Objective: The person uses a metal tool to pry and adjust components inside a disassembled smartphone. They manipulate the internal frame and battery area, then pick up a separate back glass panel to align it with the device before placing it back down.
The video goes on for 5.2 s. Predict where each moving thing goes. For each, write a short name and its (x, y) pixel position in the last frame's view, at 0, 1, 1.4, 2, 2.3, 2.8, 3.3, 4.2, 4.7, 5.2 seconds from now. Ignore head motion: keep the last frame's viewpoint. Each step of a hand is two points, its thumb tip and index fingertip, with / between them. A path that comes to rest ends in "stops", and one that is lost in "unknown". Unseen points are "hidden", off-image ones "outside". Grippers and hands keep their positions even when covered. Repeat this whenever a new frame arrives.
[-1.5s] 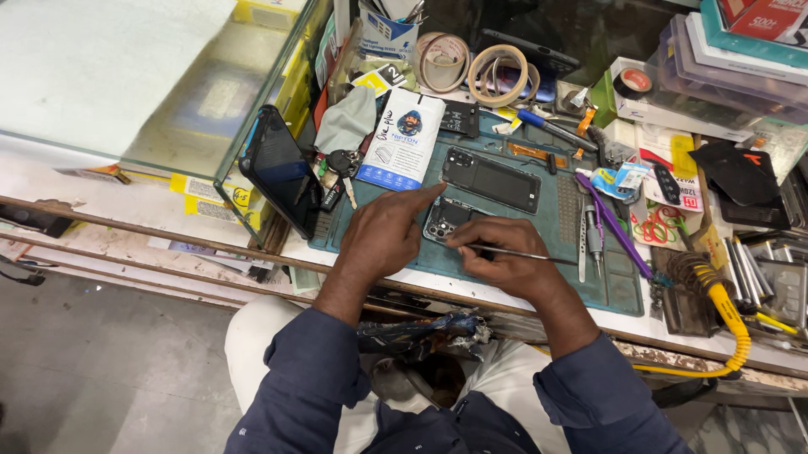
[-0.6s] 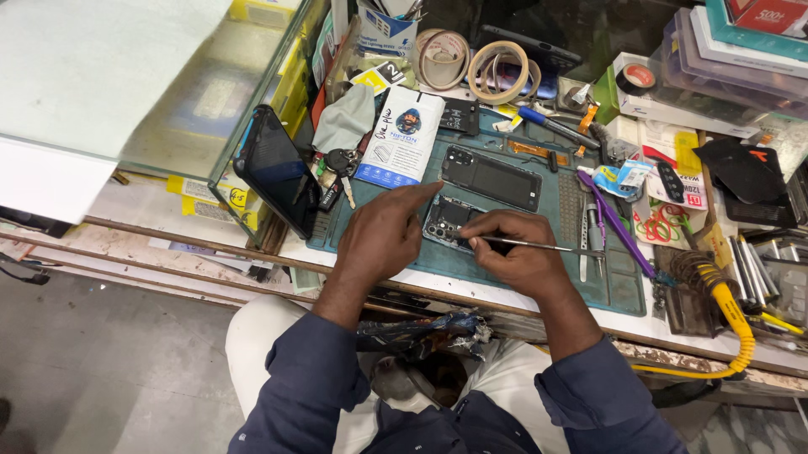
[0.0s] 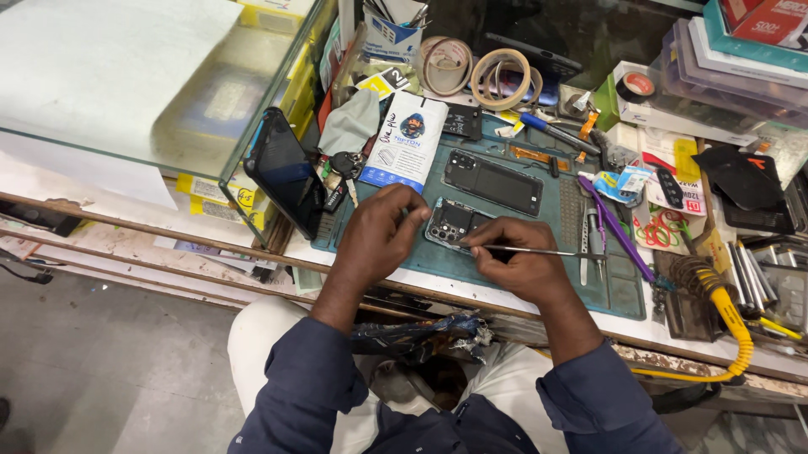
thin metal pry tool: (535, 251) (528, 249) (525, 247) (510, 254) (503, 259) (495, 252) (498, 249) stops
left hand: (425, 212)/(418, 213) (419, 207)/(417, 209) (435, 247)/(426, 220) (405, 220)/(423, 197) (403, 221)/(425, 199) (404, 223)/(426, 200) (402, 220)/(424, 199) (410, 215)/(423, 197) stops
right hand: (473, 249)/(476, 245) (467, 250)/(467, 241) (467, 245)/(466, 238) (456, 254)/(456, 243) (449, 258)/(449, 244) (445, 247)/(446, 237) (447, 244)/(446, 236) stops

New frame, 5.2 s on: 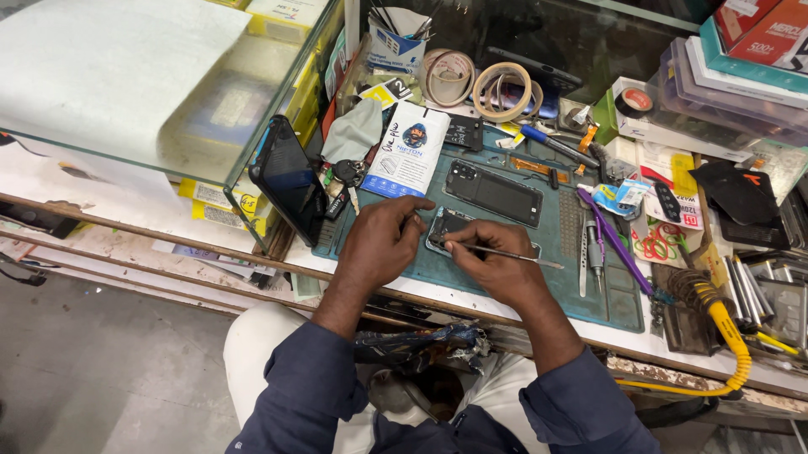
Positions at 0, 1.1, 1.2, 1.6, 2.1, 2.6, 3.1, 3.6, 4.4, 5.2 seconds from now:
thin metal pry tool: (502, 253) (510, 255) (526, 251) (517, 213) (511, 222) (507, 220) (505, 218) (505, 219) (506, 223) (510, 230)
left hand: (415, 219)/(428, 204) (416, 219)/(431, 202) (419, 225)/(429, 206) (424, 227)/(423, 208) (427, 232)/(423, 212) (428, 233)/(424, 211) (429, 232)/(425, 212) (426, 228)/(424, 210) (418, 214)/(424, 206) (416, 207)/(409, 212)
right hand: (449, 247)/(449, 242) (453, 245)/(452, 241) (468, 232)/(468, 225) (471, 204)/(466, 196) (464, 218)/(459, 213) (459, 216)/(456, 216) (460, 218)/(455, 215) (460, 218)/(456, 217) (457, 223)/(453, 223) (458, 227)/(457, 228)

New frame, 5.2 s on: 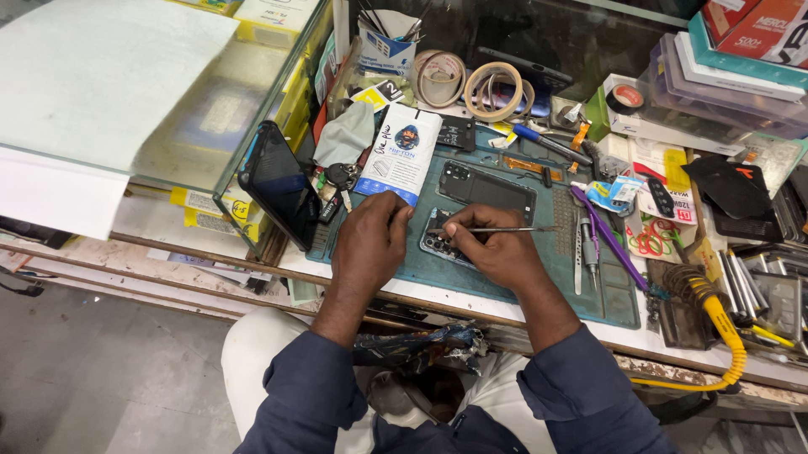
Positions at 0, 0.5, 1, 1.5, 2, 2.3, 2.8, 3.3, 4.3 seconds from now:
right hand: (450, 228)/(449, 229) (445, 233)/(447, 233) (442, 237)/(443, 236) (442, 234)/(443, 233) (443, 235)/(444, 234) (442, 236)/(441, 235) (444, 232)/(443, 233) (444, 236)/(442, 235) (441, 243)/(439, 240)

